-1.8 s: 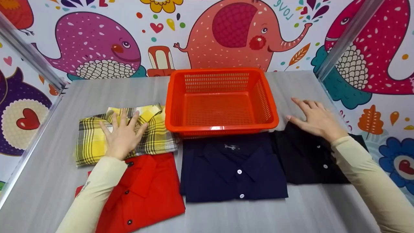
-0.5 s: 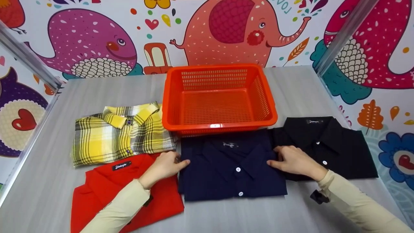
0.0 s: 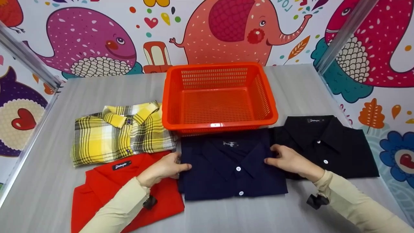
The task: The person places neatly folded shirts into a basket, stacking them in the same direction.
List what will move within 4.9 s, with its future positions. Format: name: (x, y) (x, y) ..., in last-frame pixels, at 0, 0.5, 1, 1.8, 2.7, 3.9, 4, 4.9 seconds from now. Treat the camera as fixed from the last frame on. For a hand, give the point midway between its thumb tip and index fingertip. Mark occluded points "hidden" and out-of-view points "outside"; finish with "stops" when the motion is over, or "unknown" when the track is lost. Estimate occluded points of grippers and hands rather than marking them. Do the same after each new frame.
navy folded shirt: (233, 165) (233, 165) (234, 169) (234, 172) (234, 166) (229, 121) (229, 116) (227, 84)
left hand: (185, 164) (186, 164) (185, 164) (183, 164) (178, 158) (173, 115) (174, 110) (175, 78)
right hand: (267, 160) (265, 158) (263, 161) (265, 160) (271, 154) (270, 113) (269, 108) (263, 75)

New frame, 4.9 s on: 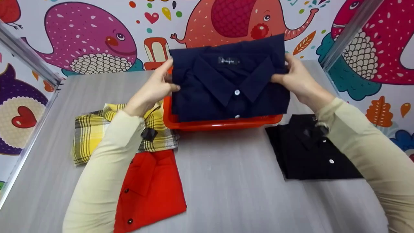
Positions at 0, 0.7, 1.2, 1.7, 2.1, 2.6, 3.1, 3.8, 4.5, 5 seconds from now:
navy folded shirt: (230, 82) (226, 84) (221, 97) (220, 101) stops
left hand: (177, 76) (181, 73) (183, 85) (186, 92) (187, 96) (186, 98) (191, 107) (198, 125) (231, 152) (255, 152)
right hand: (268, 72) (258, 71) (251, 83) (253, 87) (252, 90) (255, 92) (263, 97) (282, 115) (306, 128) (332, 133)

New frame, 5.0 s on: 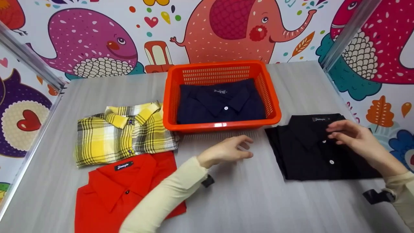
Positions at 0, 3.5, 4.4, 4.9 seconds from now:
black folded shirt: (323, 149) (314, 158) (274, 167) (252, 171)
left hand: (253, 153) (263, 151) (226, 160) (206, 168)
right hand: (331, 133) (342, 149) (309, 162) (289, 169)

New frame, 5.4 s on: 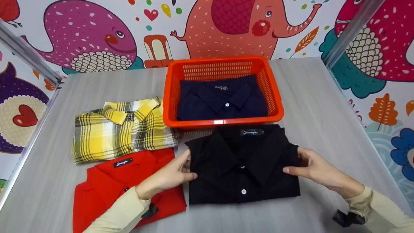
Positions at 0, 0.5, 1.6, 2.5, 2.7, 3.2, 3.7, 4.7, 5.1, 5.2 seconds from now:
black folded shirt: (244, 167) (237, 149) (232, 102) (229, 80) (229, 79) (228, 84) (225, 90) (223, 97) stops
left hand: (198, 163) (190, 149) (181, 98) (181, 74) (183, 74) (186, 78) (186, 82) (169, 86) (153, 92) (151, 93)
right hand: (282, 167) (277, 150) (274, 100) (267, 72) (266, 70) (263, 70) (255, 76) (259, 75) (265, 75) (266, 77)

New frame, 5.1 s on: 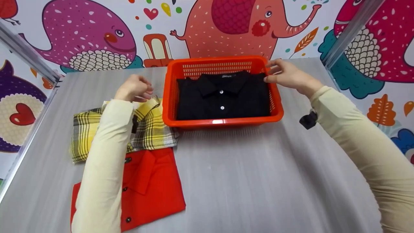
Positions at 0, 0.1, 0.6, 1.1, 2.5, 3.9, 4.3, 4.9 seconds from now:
left hand: (152, 91) (150, 92) (147, 102) (143, 116) (83, 180) (92, 185) (98, 176) (106, 172)
right hand: (265, 75) (265, 77) (266, 95) (262, 116) (229, 147) (178, 170) (168, 180) (170, 190)

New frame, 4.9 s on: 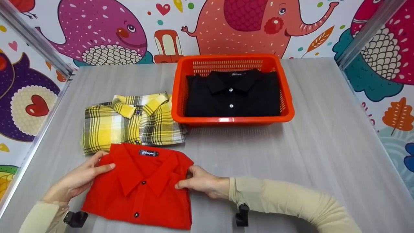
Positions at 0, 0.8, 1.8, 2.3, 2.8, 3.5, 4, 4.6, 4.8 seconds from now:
red folded shirt: (141, 186) (167, 179) (206, 159) (220, 137) (229, 120) (235, 95) (237, 75) (236, 79) (235, 85)
left hand: (115, 164) (131, 165) (163, 151) (176, 129) (186, 111) (190, 85) (193, 61) (196, 64) (197, 69)
right hand: (177, 186) (203, 174) (248, 154) (265, 137) (275, 114) (283, 85) (288, 65) (280, 63) (276, 71)

